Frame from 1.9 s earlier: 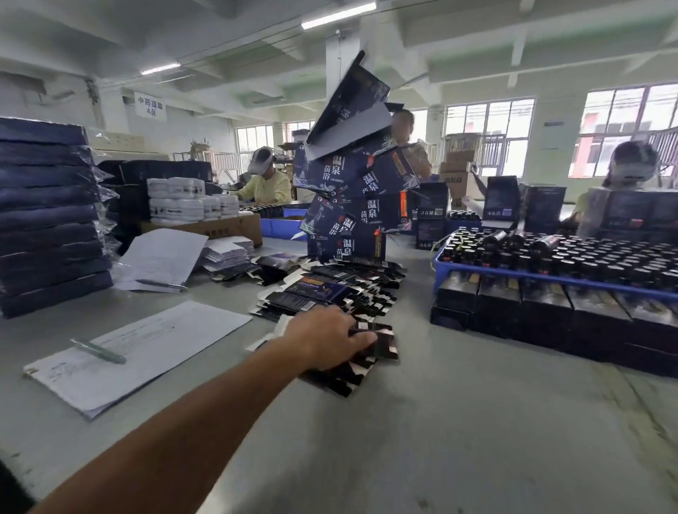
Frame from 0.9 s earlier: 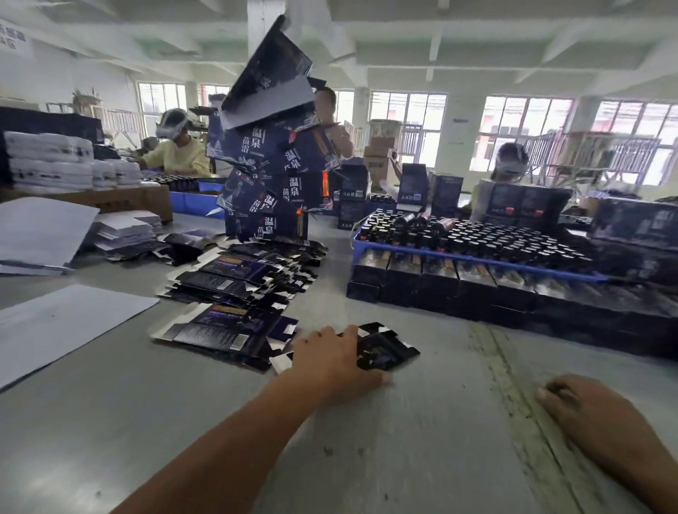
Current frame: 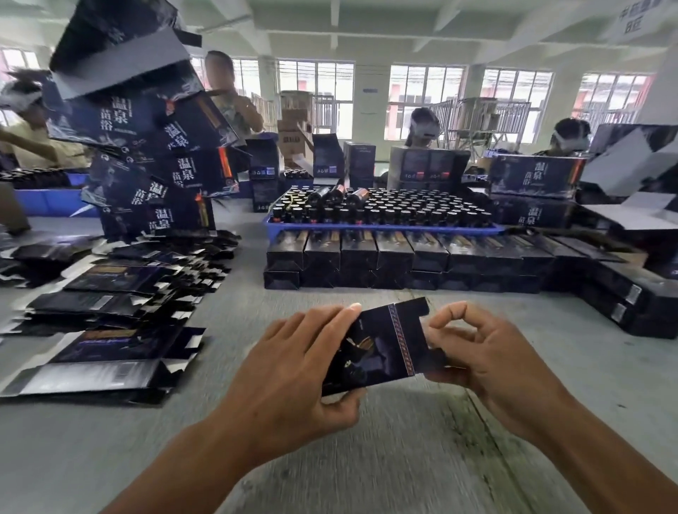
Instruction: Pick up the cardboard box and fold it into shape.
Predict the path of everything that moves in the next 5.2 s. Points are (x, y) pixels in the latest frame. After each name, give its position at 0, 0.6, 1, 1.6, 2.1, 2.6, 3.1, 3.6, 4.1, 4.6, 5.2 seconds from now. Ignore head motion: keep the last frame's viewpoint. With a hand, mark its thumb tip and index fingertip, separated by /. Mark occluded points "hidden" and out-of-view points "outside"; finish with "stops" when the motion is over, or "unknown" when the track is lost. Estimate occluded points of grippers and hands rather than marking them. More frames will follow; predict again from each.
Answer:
dark printed cardboard box: (360, 350) (396, 349) (366, 347) (374, 348) (369, 349) (368, 347) (364, 343) (365, 339) (369, 340) (378, 347) (385, 352)
left hand: (362, 392)/(351, 305) (440, 408)/(412, 291) (390, 393)/(401, 319) (386, 398)/(394, 333) (384, 396)/(389, 327) (380, 393)/(394, 319) (380, 383)/(386, 320) (387, 380)/(386, 316) (387, 383)/(392, 327) (399, 385)/(377, 294) (406, 395)/(384, 299)
right hand: (426, 335)/(433, 335) (434, 337)/(428, 307) (411, 349)/(406, 308) (413, 348)/(429, 305) (412, 349)/(403, 311) (410, 346)/(398, 310) (409, 348)/(414, 299) (401, 368)/(404, 315) (399, 363)/(422, 324) (410, 351)/(412, 331) (411, 347)/(410, 342)

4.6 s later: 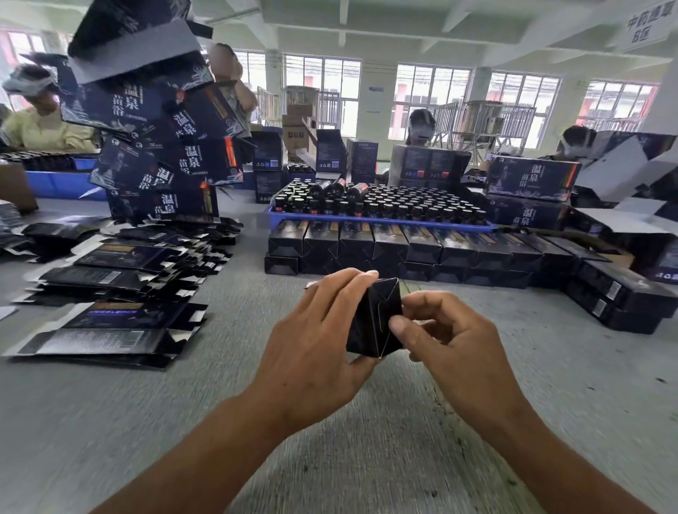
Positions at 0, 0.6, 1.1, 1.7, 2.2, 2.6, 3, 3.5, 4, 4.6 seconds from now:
dark printed cardboard box: (368, 318) (373, 322) (373, 322) (340, 299) (364, 310) (376, 336) (379, 338) (382, 344) (385, 348) (384, 349)
left hand: (385, 353)/(369, 270) (391, 361)/(375, 275) (395, 367)/(378, 274) (367, 357)/(408, 288) (351, 289)/(345, 263) (379, 325)/(355, 278) (371, 317)/(372, 279) (365, 305)/(368, 286) (367, 310)/(370, 290) (373, 307)/(363, 281)
right hand: (396, 322)/(399, 304) (397, 319)/(396, 313) (398, 320)/(399, 313) (383, 323)/(405, 270) (369, 347)/(381, 311) (401, 325)/(406, 281) (402, 321)/(415, 263) (419, 305)/(405, 282) (435, 292)/(422, 270) (431, 304)/(422, 276)

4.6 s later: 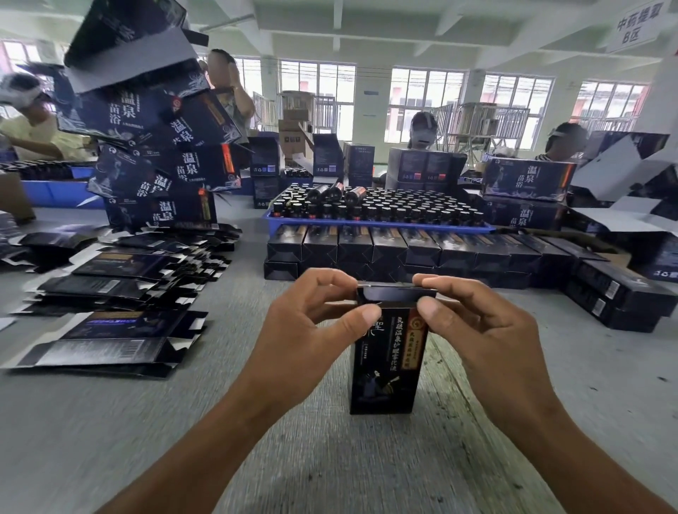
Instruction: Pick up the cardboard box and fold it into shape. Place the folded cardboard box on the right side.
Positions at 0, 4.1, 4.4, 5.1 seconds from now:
dark printed cardboard box: (387, 355) hidden hidden (568, 308)
dark printed cardboard box: (111, 339) hidden hidden (339, 366)

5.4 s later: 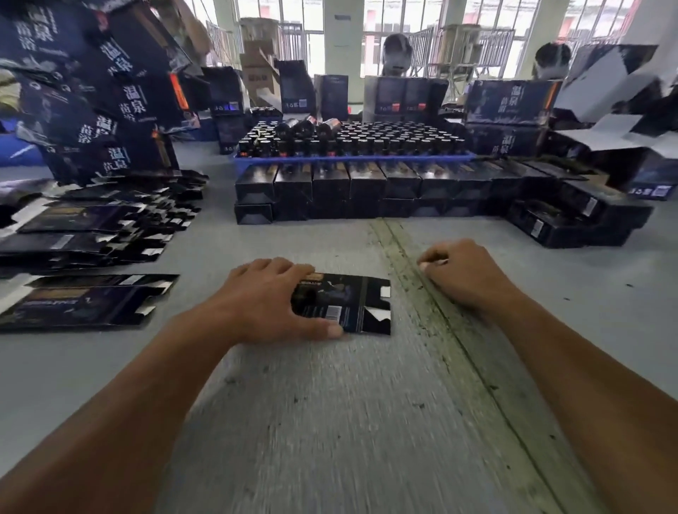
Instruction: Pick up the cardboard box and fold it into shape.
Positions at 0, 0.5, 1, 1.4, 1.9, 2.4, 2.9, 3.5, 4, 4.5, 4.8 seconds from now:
dark printed cardboard box: (323, 302) (334, 304) (325, 287) (322, 260) (316, 244) (329, 243) (326, 236) stops
left hand: (341, 328)/(314, 267) (355, 336)/(333, 261) (371, 328)/(342, 231) (356, 295)/(318, 226) (344, 278)/(316, 210) (349, 276)/(325, 205) (348, 271)/(351, 210) (346, 273)/(348, 233) (347, 272)/(342, 225) (331, 274)/(338, 235) (340, 274)/(346, 233)
right hand: (422, 265)/(415, 264) (387, 279)/(380, 266) (383, 258)/(379, 234) (377, 240)/(376, 233) (374, 244)/(378, 236) (366, 247)/(362, 214) (371, 228)/(365, 197) (371, 232)/(369, 194) (371, 233)/(354, 209) (342, 275)/(345, 211) (355, 252)/(350, 209)

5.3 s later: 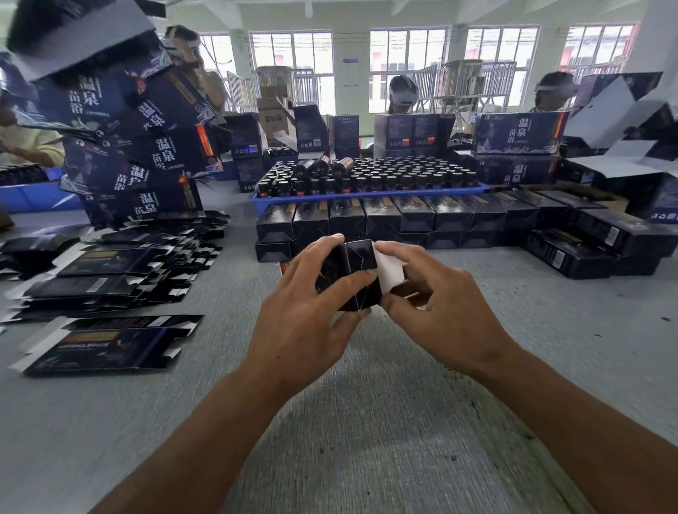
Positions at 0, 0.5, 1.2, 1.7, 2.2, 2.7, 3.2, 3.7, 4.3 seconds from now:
dark printed cardboard box: (344, 277) (347, 278) (361, 284) (365, 284) (331, 266) (356, 287) (367, 303) stops
left hand: (362, 312)/(364, 272) (364, 313)/(365, 273) (385, 321)/(358, 243) (386, 321)/(358, 243) (360, 316)/(374, 240) (332, 266)/(308, 221) (353, 281)/(350, 241) (338, 259)/(357, 249) (345, 260)/(358, 246)
right hand: (383, 296)/(375, 241) (391, 273)/(382, 242) (379, 281)/(378, 267) (381, 278)/(380, 266) (377, 279)/(394, 230) (366, 306)/(373, 272) (394, 264)/(388, 219) (395, 261)/(387, 244) (399, 251)/(395, 243)

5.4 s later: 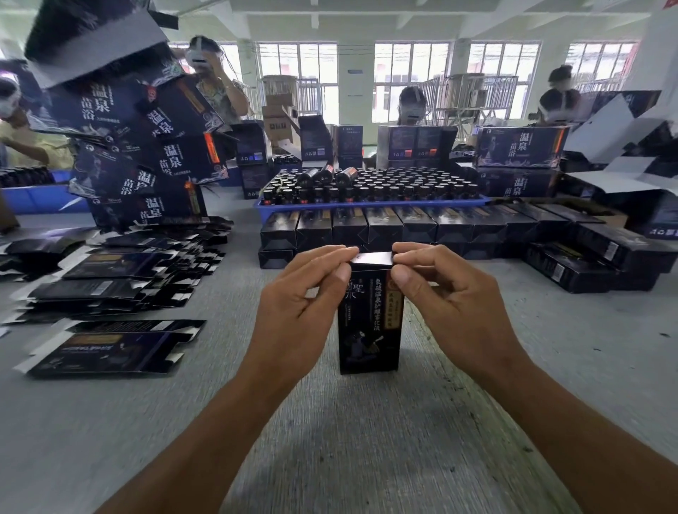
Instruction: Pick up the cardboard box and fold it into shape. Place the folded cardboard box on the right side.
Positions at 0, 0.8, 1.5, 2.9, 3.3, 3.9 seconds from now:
dark printed cardboard box: (371, 318) (350, 296) (595, 233) hidden (553, 241) (553, 241)
dark printed cardboard box: (111, 349) (111, 349) hidden hidden hidden (302, 332)
left hand: (340, 268)/(356, 247) (319, 282)/(299, 257) (314, 320)/(309, 305) unknown
right hand: (398, 271)/(393, 261) (352, 347)/(363, 283) (573, 245)/(594, 235) unknown

